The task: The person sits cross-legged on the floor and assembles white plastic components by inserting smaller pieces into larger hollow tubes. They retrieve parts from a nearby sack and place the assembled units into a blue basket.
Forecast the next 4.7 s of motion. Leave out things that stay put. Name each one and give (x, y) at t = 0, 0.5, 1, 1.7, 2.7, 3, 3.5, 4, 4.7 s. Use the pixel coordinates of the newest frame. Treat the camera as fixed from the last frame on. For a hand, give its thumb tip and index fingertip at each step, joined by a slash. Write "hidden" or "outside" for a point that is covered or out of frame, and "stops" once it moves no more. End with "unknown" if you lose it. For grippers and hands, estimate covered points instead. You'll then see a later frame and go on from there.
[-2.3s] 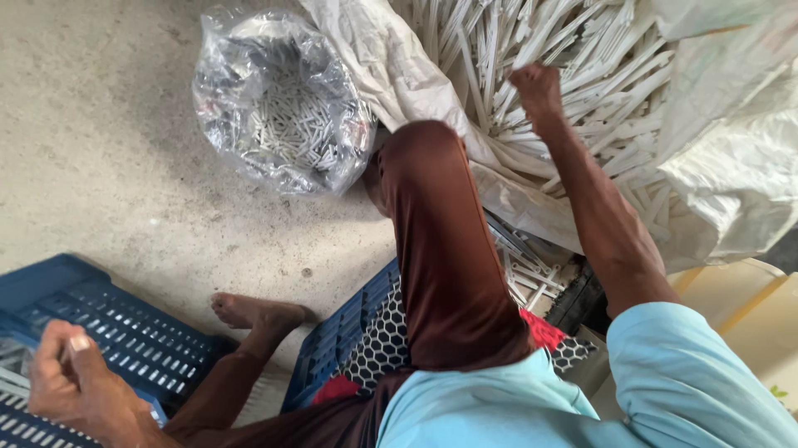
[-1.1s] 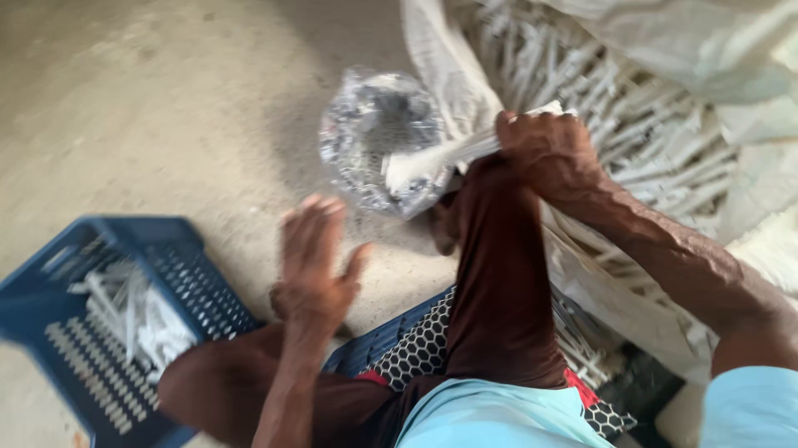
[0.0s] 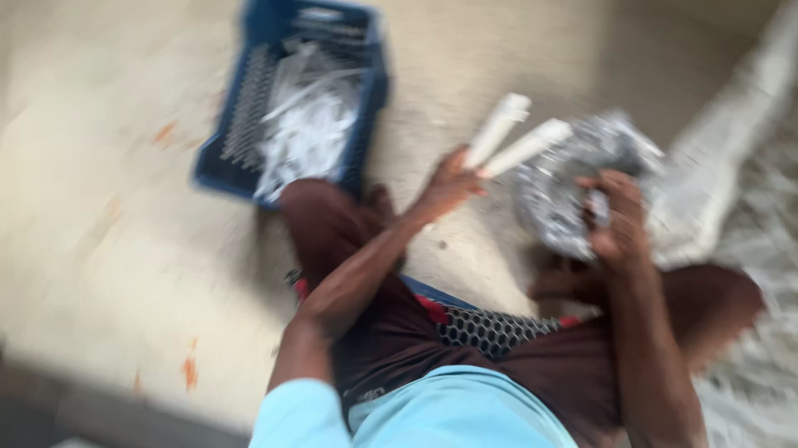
bunch of long white plastic tubes: (499, 147) (548, 200) (480, 172) (497, 184) (504, 194) (505, 190) (503, 192) (504, 191) (505, 181)
left hand: (483, 172)/(483, 145) (550, 210)/(539, 183) (472, 190)/(470, 171) (488, 200)/(485, 192) (493, 204)/(489, 199) (497, 200)/(493, 194) (499, 203)/(494, 200) (498, 202)/(492, 199) (493, 193)/(489, 189)

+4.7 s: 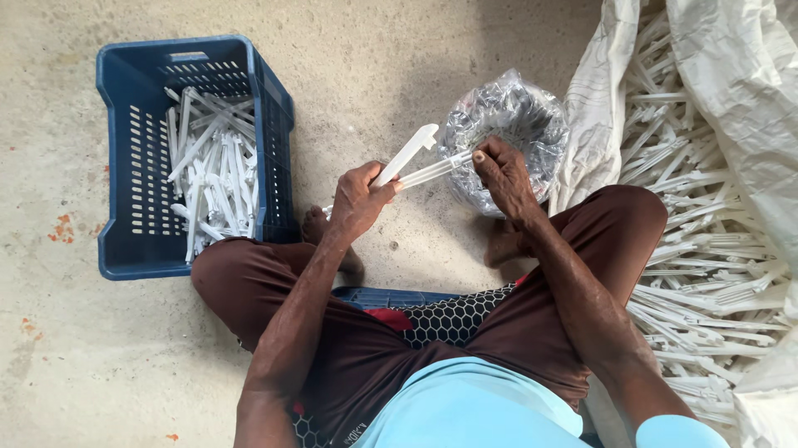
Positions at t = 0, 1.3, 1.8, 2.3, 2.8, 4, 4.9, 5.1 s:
right hand: (477, 157)/(478, 167) (482, 162)/(484, 169) (481, 161)/(486, 167) (480, 159)/(481, 175) (475, 164)/(478, 182) (478, 168)/(484, 172) (473, 164)/(477, 184) (477, 165)/(484, 173)

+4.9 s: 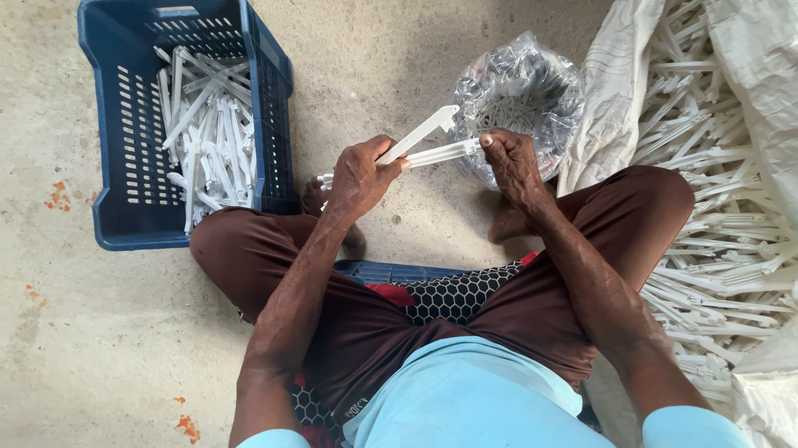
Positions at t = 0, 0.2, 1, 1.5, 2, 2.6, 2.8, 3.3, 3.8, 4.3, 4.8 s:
bunch of long white plastic tubes: (409, 149) (408, 146) (408, 150) (410, 148) (412, 148) (417, 146) (415, 145) (415, 151) (414, 151) (311, 76) (292, 67)
handful of small white plastic pins: hidden hidden hidden hidden hidden hidden hidden hidden hidden (519, 158) (502, 144)
left hand: (408, 161)/(400, 157) (407, 161)/(400, 155) (408, 161)/(399, 157) (410, 159)/(400, 155) (412, 160)/(402, 150) (415, 160)/(404, 152) (416, 157)/(404, 149) (416, 159)/(408, 154) (414, 161)/(407, 155) (312, 100)/(287, 85) (301, 100)/(289, 93)
right hand: (485, 136)/(488, 157) (490, 137)/(495, 146) (483, 140)/(493, 156) (484, 139)/(493, 146) (485, 127)/(487, 155) (487, 126)/(491, 148) (489, 129)/(493, 150) (496, 122)/(487, 146) (495, 117)/(488, 147) (517, 128)/(511, 140) (491, 133)/(493, 126)

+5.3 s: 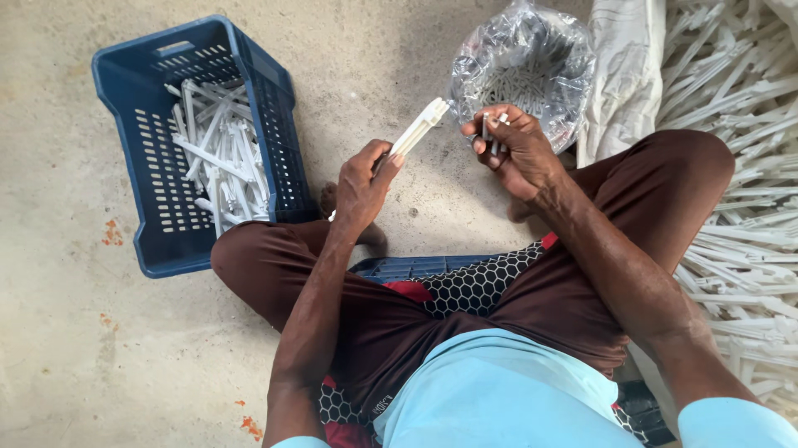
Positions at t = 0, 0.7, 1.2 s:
right hand: (488, 116)/(483, 116) (474, 128)/(473, 122) (477, 119)/(478, 116)

